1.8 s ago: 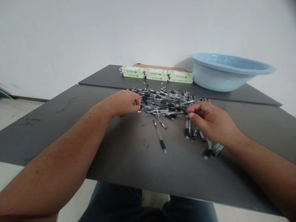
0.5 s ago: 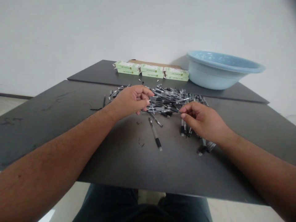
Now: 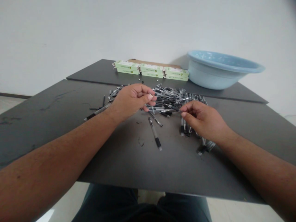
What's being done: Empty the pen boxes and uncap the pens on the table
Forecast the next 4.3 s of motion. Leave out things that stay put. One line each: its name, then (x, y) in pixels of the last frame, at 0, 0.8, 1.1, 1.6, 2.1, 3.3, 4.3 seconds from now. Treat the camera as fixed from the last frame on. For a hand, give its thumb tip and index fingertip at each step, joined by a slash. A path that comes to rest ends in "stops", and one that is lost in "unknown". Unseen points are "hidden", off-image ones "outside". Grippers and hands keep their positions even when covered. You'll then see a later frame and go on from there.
left hand: (153, 98)/(153, 96) (158, 105)/(157, 103) (160, 109)/(158, 106) (158, 108)/(156, 106) (154, 110)/(154, 109) (161, 117)/(158, 120) (160, 112)/(159, 117)
right hand: (183, 113)/(181, 113) (184, 114)/(181, 112) (183, 114)/(180, 113) (183, 114)/(180, 114) (183, 115)/(181, 114) (182, 118)/(178, 118) (182, 117)/(180, 114)

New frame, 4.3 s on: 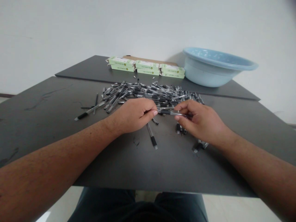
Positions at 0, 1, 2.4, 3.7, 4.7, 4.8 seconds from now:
right hand: (177, 115)/(175, 113) (176, 116)/(174, 112) (176, 118)/(174, 114) (174, 118)/(174, 119) stops

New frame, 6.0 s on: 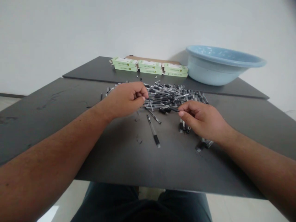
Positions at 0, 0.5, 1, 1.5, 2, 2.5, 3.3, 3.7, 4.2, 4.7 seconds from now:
left hand: (142, 100)/(145, 100) (135, 113)/(138, 114) (143, 108)/(144, 109) (158, 107)/(156, 103) (161, 111)/(158, 108) (161, 114)/(161, 111) (162, 112)/(161, 111) (162, 112)/(159, 114) stops

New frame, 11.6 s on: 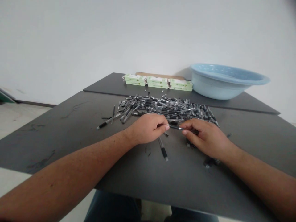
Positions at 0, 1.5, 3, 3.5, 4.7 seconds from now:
thin pen refill: hidden hidden (156, 112) (164, 119) (167, 122)
left hand: (168, 127)/(165, 130) (120, 103)/(119, 99) (152, 112)/(155, 110) (159, 121)/(162, 119) (168, 123)/(168, 123)

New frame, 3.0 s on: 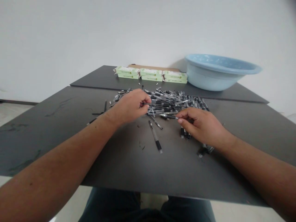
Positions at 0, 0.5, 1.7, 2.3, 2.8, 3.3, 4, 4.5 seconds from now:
thin pen refill: (149, 105) (158, 112) (160, 115) stops
left hand: (145, 105)/(148, 104) (153, 114)/(155, 112) (161, 116)/(162, 116) (161, 117)/(160, 119) (161, 118)/(160, 119) (160, 118)/(165, 112) (162, 117)/(164, 115) (162, 117)/(162, 117)

